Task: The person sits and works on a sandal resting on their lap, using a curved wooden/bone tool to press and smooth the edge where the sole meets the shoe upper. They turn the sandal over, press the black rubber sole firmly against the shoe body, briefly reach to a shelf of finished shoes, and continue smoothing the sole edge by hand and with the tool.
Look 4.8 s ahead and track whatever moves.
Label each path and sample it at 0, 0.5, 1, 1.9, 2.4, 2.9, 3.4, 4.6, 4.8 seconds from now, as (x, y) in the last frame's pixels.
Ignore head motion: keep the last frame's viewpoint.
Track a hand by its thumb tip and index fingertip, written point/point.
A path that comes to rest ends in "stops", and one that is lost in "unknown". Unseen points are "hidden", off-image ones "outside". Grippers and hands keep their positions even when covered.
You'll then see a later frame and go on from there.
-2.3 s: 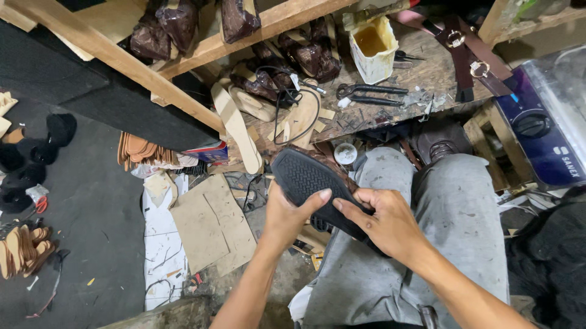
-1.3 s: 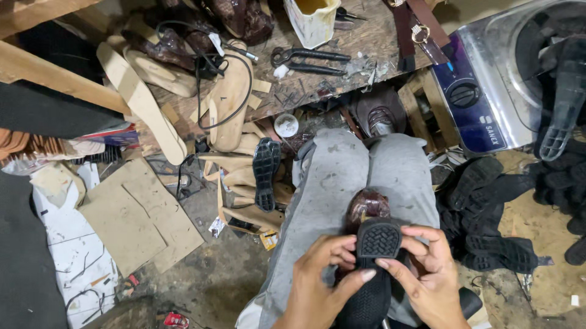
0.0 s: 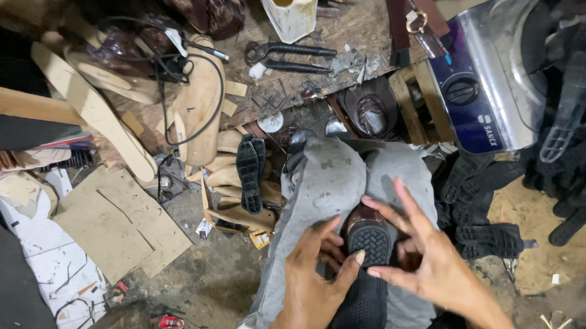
brown sandal with black sole on a wooden last: (368, 260) outside (387, 278) (334, 224) (354, 231) (350, 222) (358, 220) (395, 245) (357, 267)
left hand: (358, 257)/(339, 222) outside/(370, 270) outside/(392, 299) (326, 251)/(305, 218) (332, 260)/(327, 223) (367, 244)/(366, 211) (396, 242)/(398, 207) (398, 281)/(377, 214) (346, 285)/(326, 241)
right hand: (375, 276)/(401, 179) outside/(404, 270) (388, 302)/(413, 288) (345, 245)/(359, 229) (377, 247)/(395, 231) (388, 243)/(412, 224) (419, 234)/(430, 203) (420, 289)/(486, 210) (366, 288)/(399, 245)

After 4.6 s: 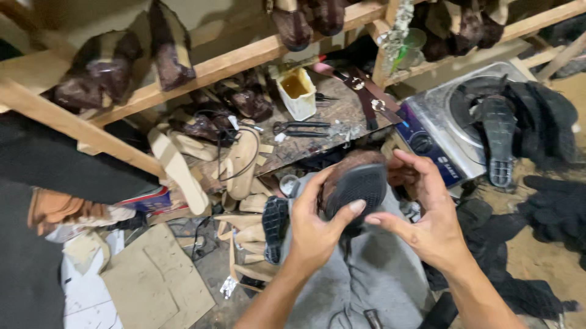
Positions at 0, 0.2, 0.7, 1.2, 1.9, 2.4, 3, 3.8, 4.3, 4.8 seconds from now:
brown sandal with black sole on a wooden last: (354, 190) (335, 205) (334, 225) (331, 221) (318, 217) (326, 217) (335, 208) (323, 217) (311, 217) (309, 217)
left hand: (358, 208)/(342, 174) (329, 215)/(315, 188) (329, 255)/(321, 236) (321, 246)/(311, 225) (309, 244)/(300, 216) (329, 244)/(321, 226) (335, 227)/(323, 219) (321, 233)/(311, 211) (304, 233)/(295, 209) (290, 234)/(286, 215)
right hand: (375, 220)/(398, 164) (344, 224)/(356, 189) (341, 255)/(347, 240) (335, 249)/(346, 235) (325, 241)/(329, 228) (359, 238)/(360, 214) (358, 223)/(357, 197) (337, 234)/(330, 200) (323, 236)/(323, 198) (325, 234)/(321, 198)

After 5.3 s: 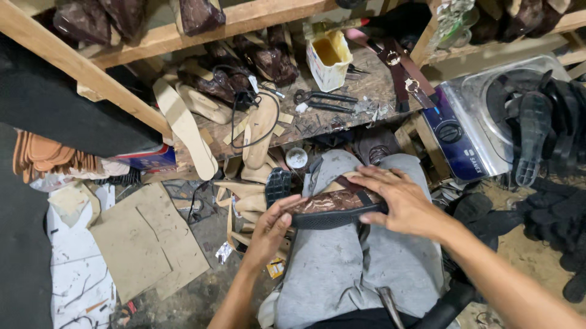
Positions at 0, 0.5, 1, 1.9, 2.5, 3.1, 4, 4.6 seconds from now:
brown sandal with black sole on a wooden last: (334, 203) (341, 250) (360, 268) (363, 264) (365, 248) (365, 241) (370, 259) (419, 208)
metal hammer with curved head and black handle: (393, 311) (393, 311) (397, 328) (440, 261) (434, 231) (432, 211) (409, 165) (501, 253)
left hand: (289, 214)/(299, 203) (272, 181)/(305, 163) (369, 189)/(384, 197) (362, 179)/(380, 206) (360, 174)/(378, 200) (360, 173)/(379, 201) (366, 184)/(382, 207) (439, 151)/(470, 173)
right hand: (358, 224)/(350, 178) (376, 259)/(352, 266) outside (409, 251)/(402, 241) (407, 223)/(401, 220) (406, 206)/(400, 206) (392, 185)/(388, 187) (492, 254)/(481, 230)

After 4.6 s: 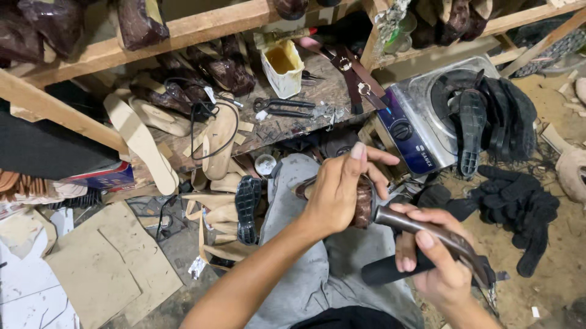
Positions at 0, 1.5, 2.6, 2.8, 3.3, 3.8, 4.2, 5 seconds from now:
brown sandal with black sole on a wooden last: (353, 201) (329, 209) (337, 235) (336, 231) (331, 225) (329, 221) (332, 223) (334, 221)
metal hammer with curved head and black handle: (432, 236) (433, 265) (436, 325) outside (434, 309) (425, 294) (421, 266) (410, 221)
left hand: (360, 147)/(396, 165) (370, 200)/(388, 227) (346, 236)/(351, 232) (342, 238)/(354, 237) (342, 240)/(340, 231) (341, 245)/(326, 231) (345, 247)/(328, 233) (346, 243)/(332, 226)
right hand: (424, 238)/(414, 217) (409, 259)/(400, 238) (417, 323)/(412, 301) outside/(408, 314) (401, 301)/(399, 288) (396, 286)/(391, 277) (389, 262)/(388, 254) (376, 224)/(379, 223)

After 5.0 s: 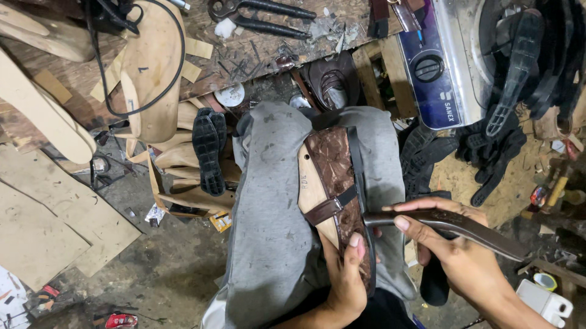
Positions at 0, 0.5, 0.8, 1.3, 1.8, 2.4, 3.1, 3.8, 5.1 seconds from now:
brown sandal with black sole on a wooden last: (337, 203) (336, 202) (336, 205) (342, 276) (341, 251) (345, 250) (346, 244) (349, 226) (343, 249)
metal hammer with curved head and black handle: (444, 222) (437, 201) (430, 190) (414, 255) (431, 254) (431, 244) (437, 234) (430, 222) (433, 188)
left hand: (353, 238)/(332, 205) (358, 232)/(334, 203) (356, 240)/(351, 214) (336, 212)/(340, 196) (345, 185)/(346, 181) (349, 186)/(353, 179) (358, 187)/(356, 183) (360, 181)/(355, 176) (352, 177)/(348, 184)
right hand: (398, 221)/(397, 214) (389, 200)/(388, 183) (396, 199)/(389, 186) (404, 257)/(387, 245) (402, 251)/(396, 239) (403, 242)/(394, 230) (408, 234)/(401, 220) (410, 222)/(405, 215) (411, 192)/(396, 183)

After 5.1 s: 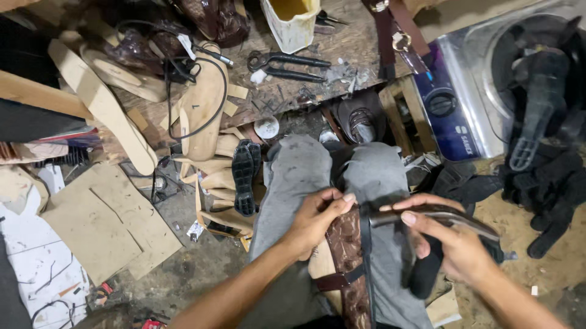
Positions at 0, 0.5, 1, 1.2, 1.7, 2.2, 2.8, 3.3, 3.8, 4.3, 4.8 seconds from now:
brown sandal with black sole on a wooden last: (343, 270) (360, 308) (339, 275) (346, 258) (335, 264) (366, 306) (357, 278) (355, 264) (328, 285) (341, 260) (341, 242)
metal hammer with curved head and black handle: (432, 215) (465, 293) (434, 282) (452, 272) (438, 244) (456, 313) (451, 308) (486, 316) (424, 328) outside (435, 319)
left hand: (354, 200)/(352, 208) (381, 269)/(379, 260) (356, 227)/(354, 230) (363, 222)/(357, 224) (356, 204)/(355, 210) (378, 275)/(370, 275) (370, 299)/(359, 298) (368, 314)/(363, 308) (309, 275)/(319, 263) (343, 279)/(349, 262) (344, 271)/(343, 251)
right hand: (410, 217)/(397, 209) (459, 290)/(436, 268) (417, 275)/(404, 257) (421, 268)/(415, 253) (413, 236)/(397, 224) (447, 310)/(431, 282) (436, 310)/(422, 285) (442, 321)/(432, 301) outside/(397, 318) outside/(401, 315) (403, 310)/(397, 300)

